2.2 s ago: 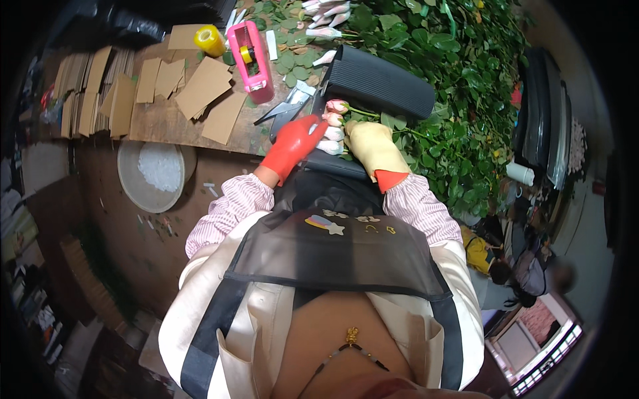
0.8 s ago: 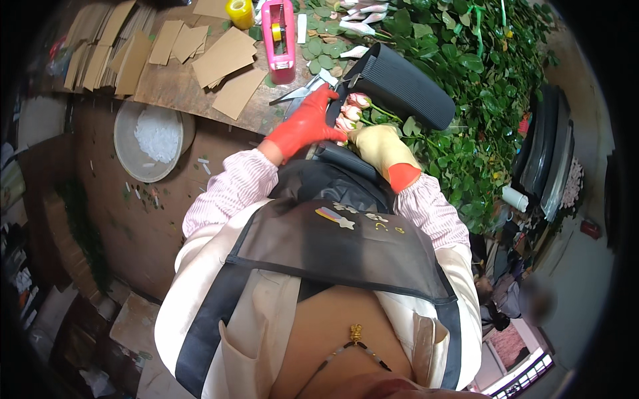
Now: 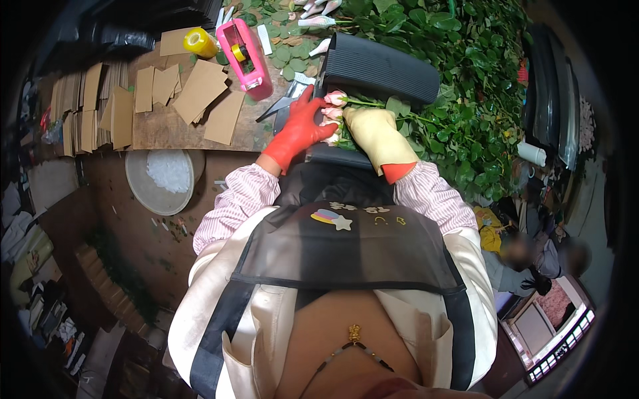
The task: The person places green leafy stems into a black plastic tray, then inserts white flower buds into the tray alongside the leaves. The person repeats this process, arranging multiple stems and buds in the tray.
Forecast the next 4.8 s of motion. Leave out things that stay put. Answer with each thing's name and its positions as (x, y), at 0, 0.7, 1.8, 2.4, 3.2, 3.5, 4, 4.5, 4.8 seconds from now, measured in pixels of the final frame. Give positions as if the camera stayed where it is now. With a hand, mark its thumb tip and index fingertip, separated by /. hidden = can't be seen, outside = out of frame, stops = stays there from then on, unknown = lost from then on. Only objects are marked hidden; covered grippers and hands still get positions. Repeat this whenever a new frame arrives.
metal basin of white nets: (165, 179) (165, 179) (165, 179) (165, 179) (185, 179) (212, 181) (223, 181) (190, 174) (190, 174)
black corrugated wrapping sheet: (376, 78) (376, 78) (365, 83) (365, 81) (363, 80) (363, 80) (372, 88) (362, 76) (373, 76)
left hand: (337, 130)/(329, 104) (342, 114)/(322, 90) (284, 147)/(281, 139) (242, 190)/(228, 194) (223, 180)/(221, 177) (273, 180)/(272, 178) (293, 176)/(296, 175) (266, 175)/(262, 169) (288, 113)/(289, 103)
right hand: (354, 123)/(353, 119) (346, 108)/(349, 101) (347, 156)/(335, 128) (360, 151)/(350, 131) (349, 150)/(355, 124) (353, 146)/(355, 119) (358, 148)/(362, 123) (330, 157)/(317, 129) (360, 148)/(357, 123)

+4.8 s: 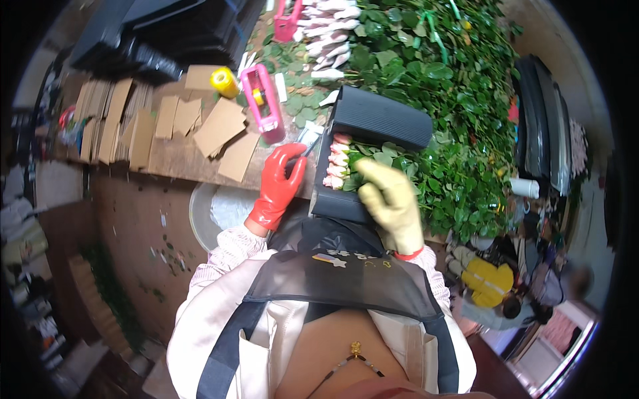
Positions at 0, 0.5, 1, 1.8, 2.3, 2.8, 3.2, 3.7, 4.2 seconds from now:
black corrugated wrapping sheet: (377, 125) (386, 126) (363, 176) (374, 153) (383, 132) (381, 148) (374, 156) stops
brown cardboard piece: (220, 127) (220, 127) (220, 127) (220, 127) (218, 128) (354, 166) (349, 162) (355, 158) (355, 158)
left hand: (300, 157)/(302, 147) (304, 150)/(307, 140) (330, 160)/(340, 142) (354, 180)/(372, 153) (359, 175)/(367, 157) (363, 163)/(373, 163) (331, 165)/(340, 156) (329, 181)/(342, 165) (327, 179)/(338, 165)
right hand: (364, 190)/(362, 167) (444, 132)/(439, 117) (377, 190)/(372, 154) (352, 207)/(340, 187) (242, 133)/(230, 127) (361, 178)/(363, 183) (358, 176)/(362, 184) (419, 79)/(418, 63) (440, 143)/(432, 133)

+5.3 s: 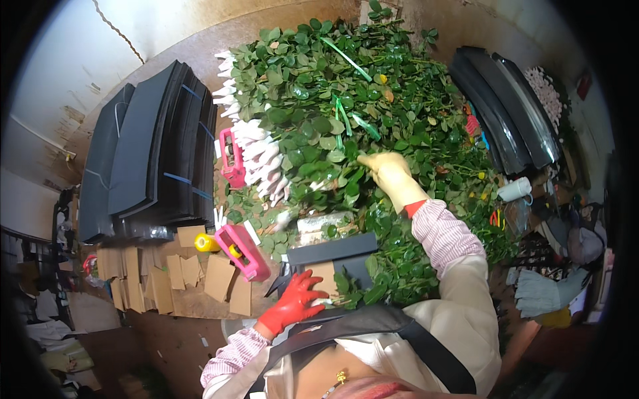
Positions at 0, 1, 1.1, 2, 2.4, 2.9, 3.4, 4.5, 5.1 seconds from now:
bunch of leafy roses: (319, 150) (276, 80) (274, 117) (326, 189) (326, 189) (326, 189) hidden hidden hidden
right hand: (373, 174)/(362, 159) (331, 72)/(338, 70) (331, 89)/(333, 84) (365, 126)/(351, 111) (369, 159)/(359, 137) (379, 208)/(374, 203) (377, 186)/(375, 181) (395, 155)/(382, 150) (390, 161)/(388, 155)

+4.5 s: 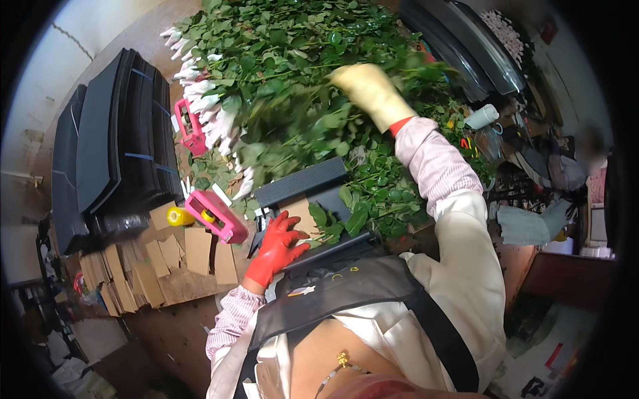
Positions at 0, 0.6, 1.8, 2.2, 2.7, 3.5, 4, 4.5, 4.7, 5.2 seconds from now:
leafy rose stem: hidden hidden (322, 122) (386, 108) (373, 203) (344, 216) stops
leafy rose stem: hidden hidden hidden hidden hidden (316, 152) (314, 117) (313, 158) (334, 172) (330, 181)
white mesh bud sleeve: hidden hidden (238, 176) (277, 104) (298, 230) stops
white mesh bud sleeve: hidden hidden hidden hidden hidden (235, 191) (234, 194) (180, 177) (235, 208) (234, 208)
left hand: (307, 248)/(306, 238) (301, 247)/(301, 237) (305, 247)/(303, 236) (307, 247)/(304, 235) (307, 248)/(297, 214) (306, 251)/(301, 225) (306, 251)/(301, 225) (301, 235)/(300, 225) (303, 234)/(299, 224) (305, 231)/(303, 224)
right hand: (348, 87)/(334, 84) (345, 98)/(343, 93) (365, 94)/(354, 81) (409, 106)/(401, 92) (397, 197)/(391, 191) (360, 148)/(349, 140) (353, 100)/(343, 94) (404, 133)/(378, 114) (403, 152)/(374, 139) (392, 155)/(372, 138)

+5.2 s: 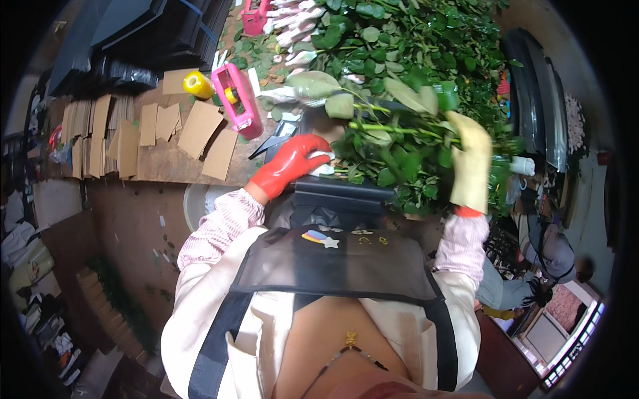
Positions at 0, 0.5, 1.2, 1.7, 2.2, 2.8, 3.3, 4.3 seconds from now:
leafy rose stem: (389, 125) (384, 154) (366, 152) stops
leafy rose stem: hidden hidden hidden (374, 73) (416, 82) (408, 145) (380, 140) (380, 140)
white mesh bud sleeve: (280, 94) (322, 143) hidden hidden hidden (317, 142) stops
left hand: (327, 159)/(328, 150) (326, 160)/(328, 128) (317, 150)/(324, 140) (319, 154)/(325, 145) (322, 155)/(328, 143) (323, 148)/(319, 119) (320, 150)/(322, 126) (325, 146)/(325, 120)
right hand: (448, 140)/(444, 113) (437, 173)/(427, 162) (437, 136)/(429, 126) (416, 97)/(415, 84) (459, 88)/(460, 74) (447, 163)/(440, 155) (436, 61)/(436, 46) (491, 119)/(483, 94)

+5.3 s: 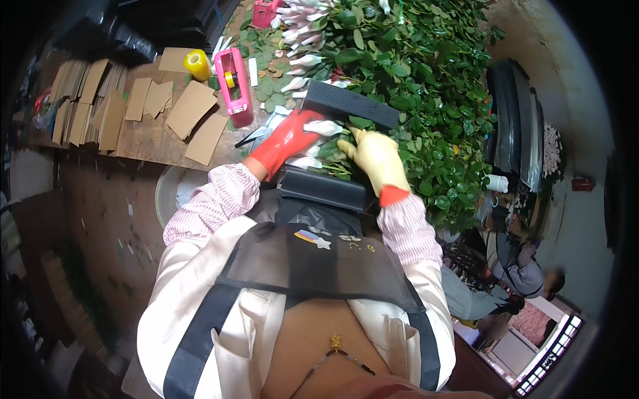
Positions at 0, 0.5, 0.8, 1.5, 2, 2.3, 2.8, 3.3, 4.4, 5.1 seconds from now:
leafy rose stem: (337, 171) (337, 171) (337, 171) (337, 171) (337, 171) (337, 171) (331, 170) (324, 167) stops
leafy rose stem: (338, 162) (338, 162) (338, 162) (338, 162) (338, 162) (325, 157) (321, 151) (321, 151) hidden hidden
leafy rose stem: (349, 154) (349, 154) (349, 154) (327, 145) (325, 141) (325, 140) (325, 140) (325, 140) (325, 142) (325, 135)
leafy rose stem: (354, 134) (342, 122) stops
white mesh bud sleeve: (306, 163) (306, 163) (306, 163) (306, 163) (306, 163) (306, 163) (306, 162) (254, 155) hidden hidden
white mesh bud sleeve: (308, 150) (308, 150) (308, 150) (308, 150) (308, 150) (308, 148) (282, 153) hidden hidden hidden
white mesh bud sleeve: (307, 136) (307, 136) (307, 136) (307, 136) (270, 119) hidden hidden hidden hidden hidden
left hand: (320, 132)/(318, 117) (320, 124)/(308, 119) (291, 116)/(295, 117) (267, 108)/(269, 116) (265, 116)/(261, 121) (298, 145)/(289, 143) (294, 162)/(281, 149) (240, 160)/(232, 157) (313, 158)/(308, 127) (315, 141)/(306, 117)
right hand: (345, 140)/(356, 135) (339, 129)/(353, 138) (340, 131)/(353, 138) (329, 135)/(341, 140) (326, 149)/(343, 144) (323, 160)/(342, 139) (328, 166)/(328, 156) (331, 169)/(326, 167) (326, 146)/(328, 141) (326, 139)/(329, 138)

